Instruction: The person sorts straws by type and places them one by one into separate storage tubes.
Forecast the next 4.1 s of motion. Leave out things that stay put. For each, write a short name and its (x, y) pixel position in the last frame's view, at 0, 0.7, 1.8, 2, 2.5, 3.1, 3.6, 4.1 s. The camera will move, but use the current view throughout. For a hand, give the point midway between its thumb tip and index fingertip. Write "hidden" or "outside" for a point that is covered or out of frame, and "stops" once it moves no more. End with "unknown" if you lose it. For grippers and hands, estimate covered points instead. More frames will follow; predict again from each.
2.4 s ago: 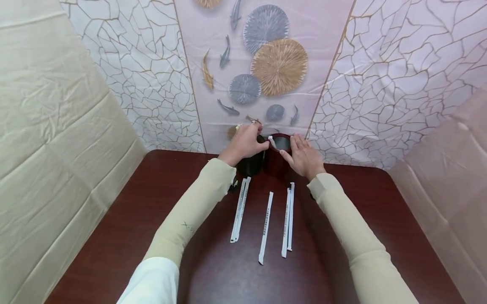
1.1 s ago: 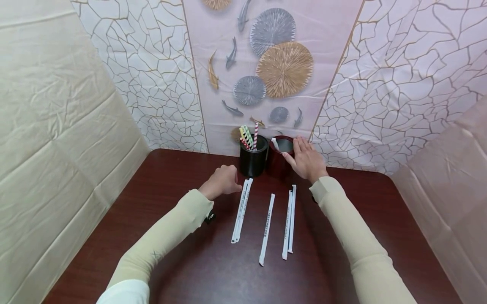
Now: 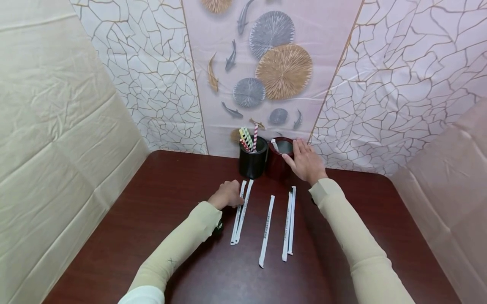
white paper-wrapped straw: (238, 212) (238, 211) (245, 166) (250, 149) (257, 115) (264, 113) (272, 121) (277, 138)
left hand: (246, 201) (246, 199) (252, 156) (256, 140) (260, 114) (267, 111) (276, 121) (282, 127)

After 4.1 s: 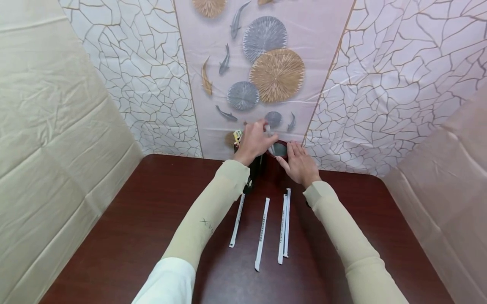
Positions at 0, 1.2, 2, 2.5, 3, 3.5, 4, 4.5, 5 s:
white paper-wrapped straw: (271, 140) (277, 149) stops
white paper-wrapped straw: (239, 216) (239, 216) (239, 216) (239, 215) (240, 216) (238, 215) (237, 211) (236, 195) (240, 158)
left hand: (276, 130) (252, 159) (245, 198) (246, 209) (247, 213) (244, 211) (242, 206) (242, 191) (245, 156)

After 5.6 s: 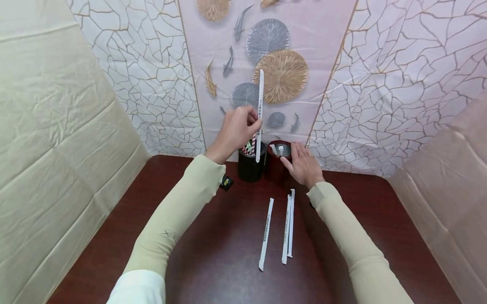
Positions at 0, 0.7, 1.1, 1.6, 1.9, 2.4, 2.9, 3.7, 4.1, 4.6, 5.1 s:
white paper-wrapped straw: (260, 116) (264, 105) (267, 114) (272, 124) hidden hidden hidden hidden hidden hidden hidden
left hand: (264, 121) (269, 111) (272, 118) (277, 128) (280, 130) (272, 137) (263, 161) (269, 207) (271, 218) (272, 223) (271, 225)

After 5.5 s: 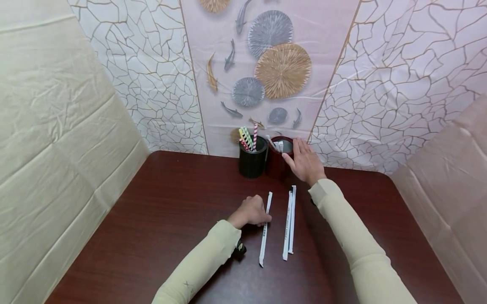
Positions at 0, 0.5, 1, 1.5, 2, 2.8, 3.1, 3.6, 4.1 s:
white paper-wrapped straw: (266, 229) (260, 214) (260, 193) (260, 163) (263, 124) (274, 90) (274, 92) (274, 105) (276, 122)
left hand: (270, 220) (265, 205) (265, 184) (265, 156) (265, 121) (277, 93) (278, 94) (278, 107) (279, 123)

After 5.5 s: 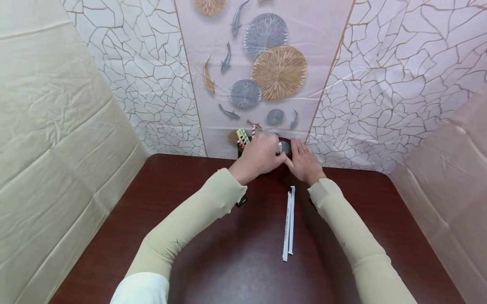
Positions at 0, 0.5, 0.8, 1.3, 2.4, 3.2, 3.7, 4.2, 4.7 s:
white paper-wrapped straw: (287, 226) (287, 226) (287, 226) (286, 226) (281, 219) (267, 202) (258, 189) (255, 165) (267, 118)
left hand: (281, 154) (287, 197) (289, 210) (289, 215) (287, 209) (273, 194) (264, 183) (258, 160) (268, 121)

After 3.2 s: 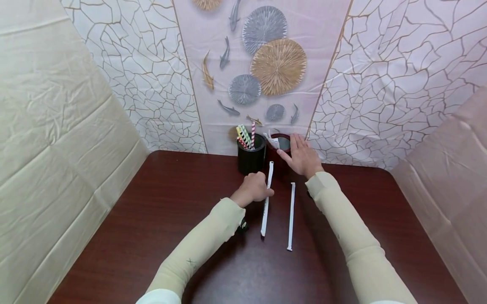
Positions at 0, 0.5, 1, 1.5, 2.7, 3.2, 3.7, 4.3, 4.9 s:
white paper-wrapped straw: (267, 199) (258, 186) (254, 162) (265, 114) (274, 121) (275, 127) hidden hidden hidden
left hand: (273, 191) (264, 180) (257, 157) (267, 117) (276, 121) (278, 127) (271, 121) (268, 145) (279, 182)

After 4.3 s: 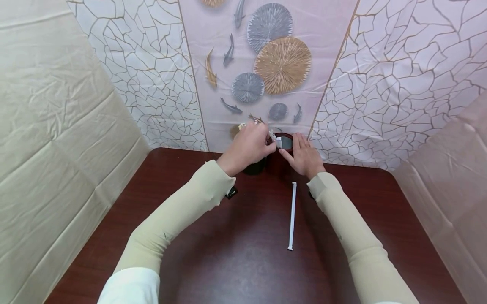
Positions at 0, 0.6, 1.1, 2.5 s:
left hand: (272, 145) (281, 182) (292, 202) (296, 202)

